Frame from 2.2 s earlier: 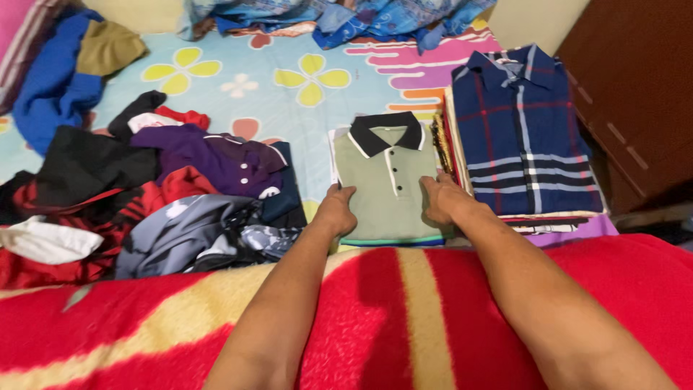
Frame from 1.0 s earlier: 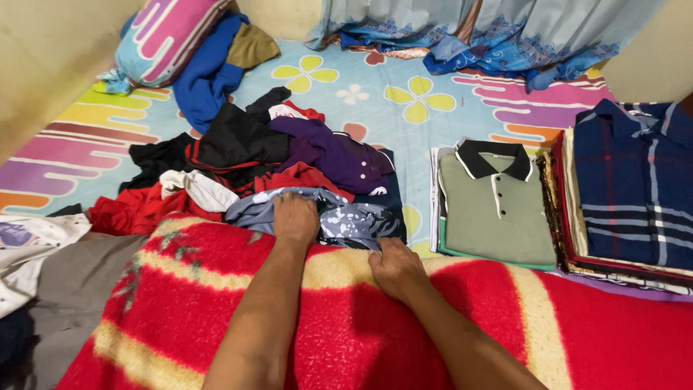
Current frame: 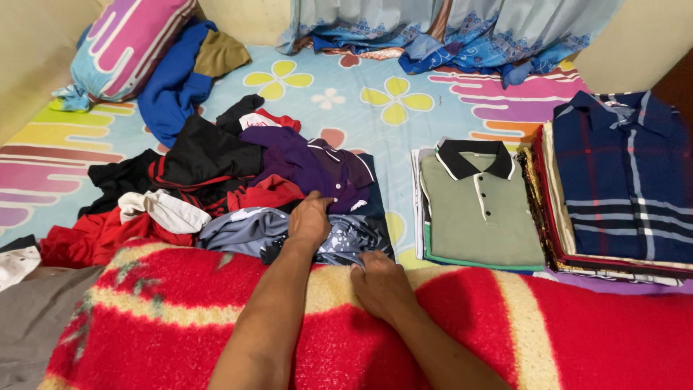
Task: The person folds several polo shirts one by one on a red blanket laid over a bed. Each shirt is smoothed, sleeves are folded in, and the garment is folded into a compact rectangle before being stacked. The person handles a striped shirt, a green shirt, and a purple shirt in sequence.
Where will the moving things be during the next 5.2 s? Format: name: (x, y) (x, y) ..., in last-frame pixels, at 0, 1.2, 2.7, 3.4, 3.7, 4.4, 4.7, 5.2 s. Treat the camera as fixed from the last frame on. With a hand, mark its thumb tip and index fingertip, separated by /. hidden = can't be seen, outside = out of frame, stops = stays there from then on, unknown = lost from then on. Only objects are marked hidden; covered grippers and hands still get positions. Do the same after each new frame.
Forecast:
purple polo shirt: (311, 168) (335, 184) outside outside outside outside outside outside
left hand: (319, 216)/(333, 201) (347, 221)/(340, 222) outside outside outside outside outside outside
right hand: (356, 265)/(362, 258) (376, 242)/(386, 229) outside outside outside outside outside outside

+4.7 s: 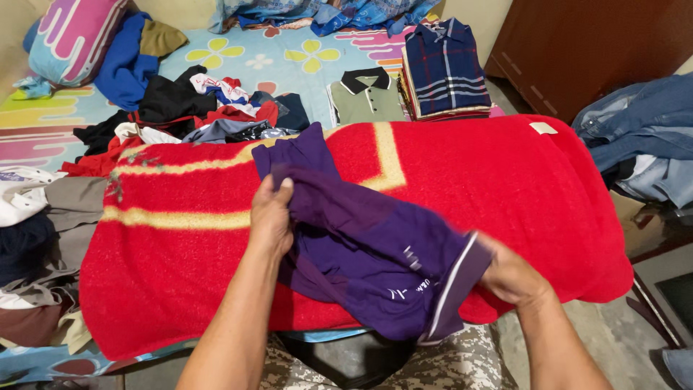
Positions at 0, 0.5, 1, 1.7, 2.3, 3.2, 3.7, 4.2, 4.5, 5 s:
purple polo shirt: (363, 244) (340, 239) (388, 220) (363, 228) (377, 217) (442, 189) (420, 216) (406, 245) (399, 234) (399, 230)
left hand: (291, 179)/(294, 169) (393, 232)/(387, 214) (277, 236)/(280, 218) (276, 213)/(237, 200) (271, 108)/(265, 103) (342, 239)/(363, 217) (305, 301)/(320, 295) (299, 343)/(300, 345) (305, 208)/(305, 215) (308, 220)/(307, 202)
right hand: (467, 246)/(455, 234) (395, 236)/(392, 228) (553, 202)/(560, 188) (444, 188)/(464, 170) (433, 157)/(435, 132) (391, 263)/(395, 234) (417, 324)/(390, 297) (393, 336)/(392, 333) (435, 212)/(432, 204) (447, 202)/(452, 189)

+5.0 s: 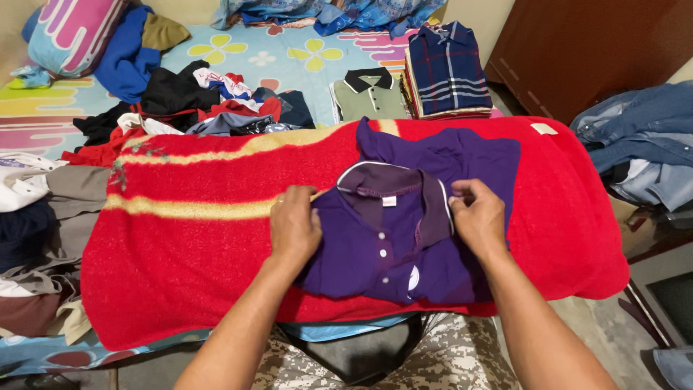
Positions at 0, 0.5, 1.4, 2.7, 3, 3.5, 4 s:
left hand: (316, 211)/(315, 193) (347, 219)/(353, 206) (358, 214)/(357, 190) (371, 202)/(387, 181) (384, 229)/(388, 220) (388, 217)/(385, 211) (390, 213)/(395, 201)
right hand: (453, 196)/(458, 184) (384, 240)/(382, 226) (409, 205)/(424, 168) (432, 191)/(430, 183) (405, 253)/(404, 249) (408, 238)/(413, 237) (401, 226)/(403, 230)

